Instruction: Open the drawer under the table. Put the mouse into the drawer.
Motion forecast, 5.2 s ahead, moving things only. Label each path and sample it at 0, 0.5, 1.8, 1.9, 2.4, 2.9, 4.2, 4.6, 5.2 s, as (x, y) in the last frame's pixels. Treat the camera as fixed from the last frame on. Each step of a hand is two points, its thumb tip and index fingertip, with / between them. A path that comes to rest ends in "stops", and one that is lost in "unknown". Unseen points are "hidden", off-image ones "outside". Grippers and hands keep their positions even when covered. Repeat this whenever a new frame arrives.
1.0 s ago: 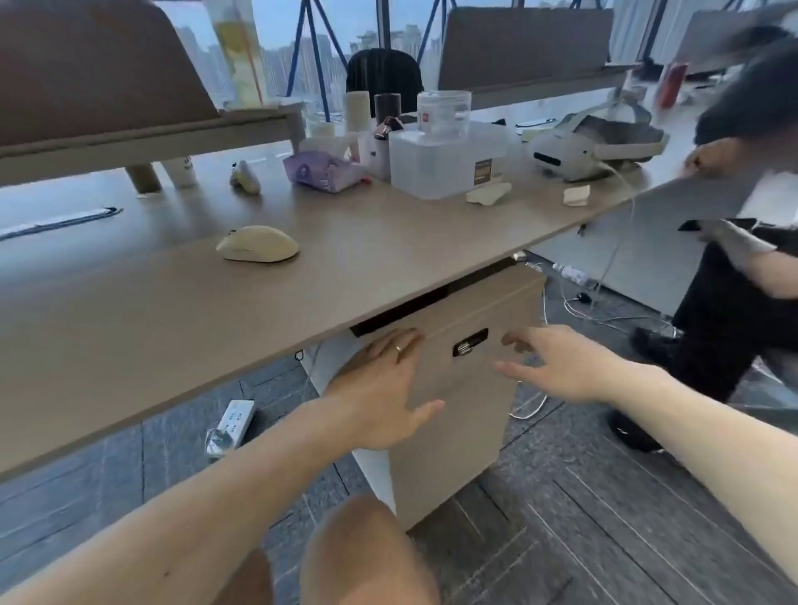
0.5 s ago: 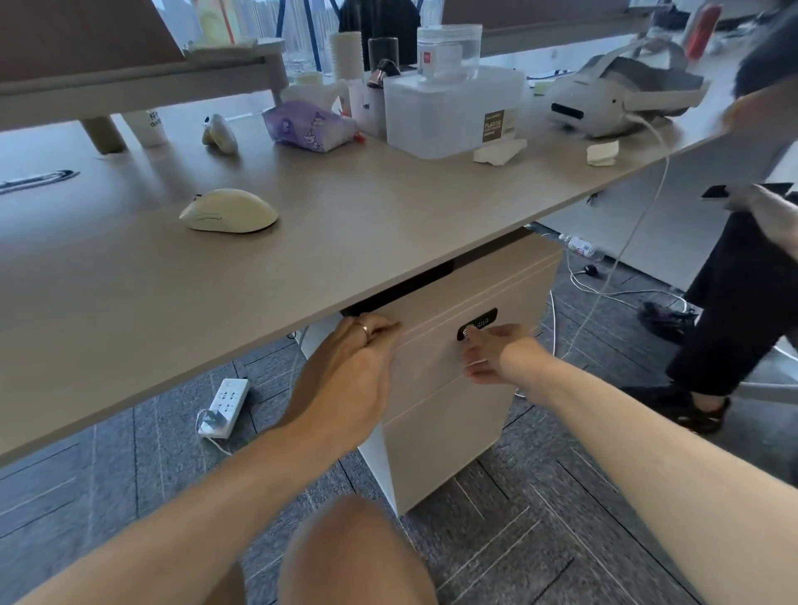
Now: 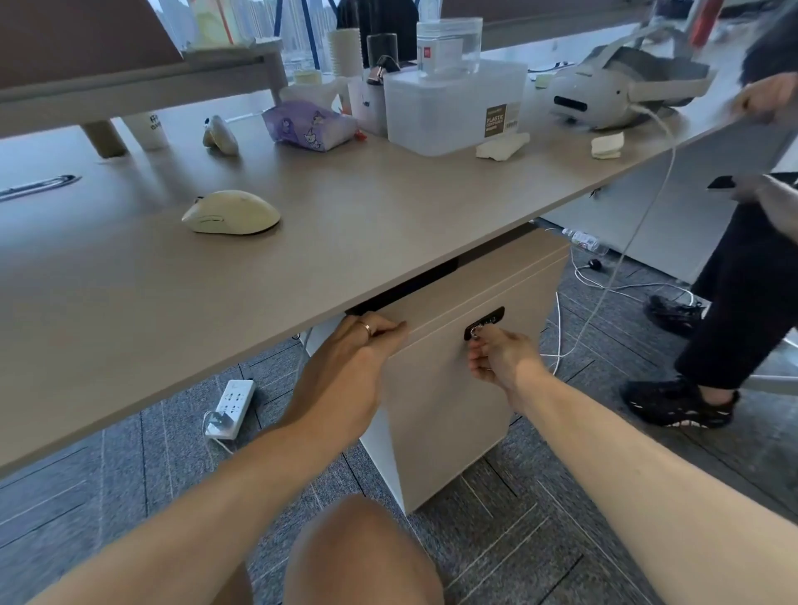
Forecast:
cream computer mouse: (232, 213) (232, 213) (232, 213) (232, 213) (232, 213) (209, 217) (601, 288) (534, 334) (491, 368)
beige drawer with black lock: (478, 334) (545, 394) (559, 419) stops
left hand: (361, 364)/(408, 321) (380, 343)/(405, 325) (328, 280)/(303, 223) (259, 281)/(231, 234) (197, 299)/(172, 255) (195, 298)/(172, 251) (502, 398)/(459, 300) (484, 430)/(420, 304) (482, 431)/(420, 303)
right hand: (476, 334)/(474, 344) (577, 416)/(566, 432) (535, 313)/(555, 373) (443, 284)/(472, 314) (205, 229)/(217, 190) (199, 232)/(183, 196) (597, 311)/(583, 255) (531, 356)/(529, 303) (496, 379)/(478, 347)

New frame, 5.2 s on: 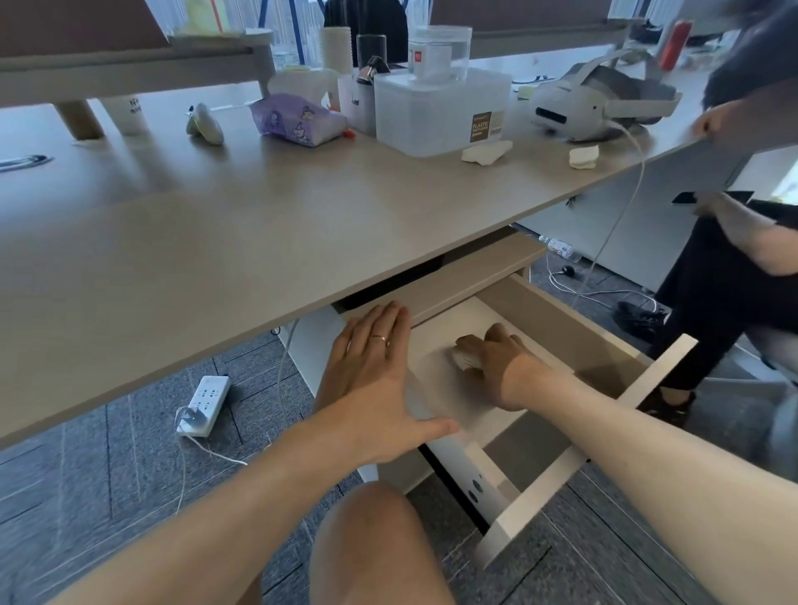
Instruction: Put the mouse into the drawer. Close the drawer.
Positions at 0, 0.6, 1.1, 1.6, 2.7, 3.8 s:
cream computer mouse: (471, 363) (474, 372) (472, 366) (485, 377) (485, 377) hidden
beige drawer with black lock: (542, 424) (542, 424) (542, 424) (543, 424) (477, 354) (461, 334)
left hand: (464, 420)/(407, 297) (465, 419)/(406, 294) (464, 420)/(405, 296) (463, 422)/(407, 300) (418, 373)/(409, 309) (366, 354)/(404, 314)
right hand: (476, 374)/(459, 343) (488, 402)/(457, 348) (483, 387)/(459, 342) (570, 392)/(565, 337) (484, 316)/(487, 326) (456, 312)/(457, 312)

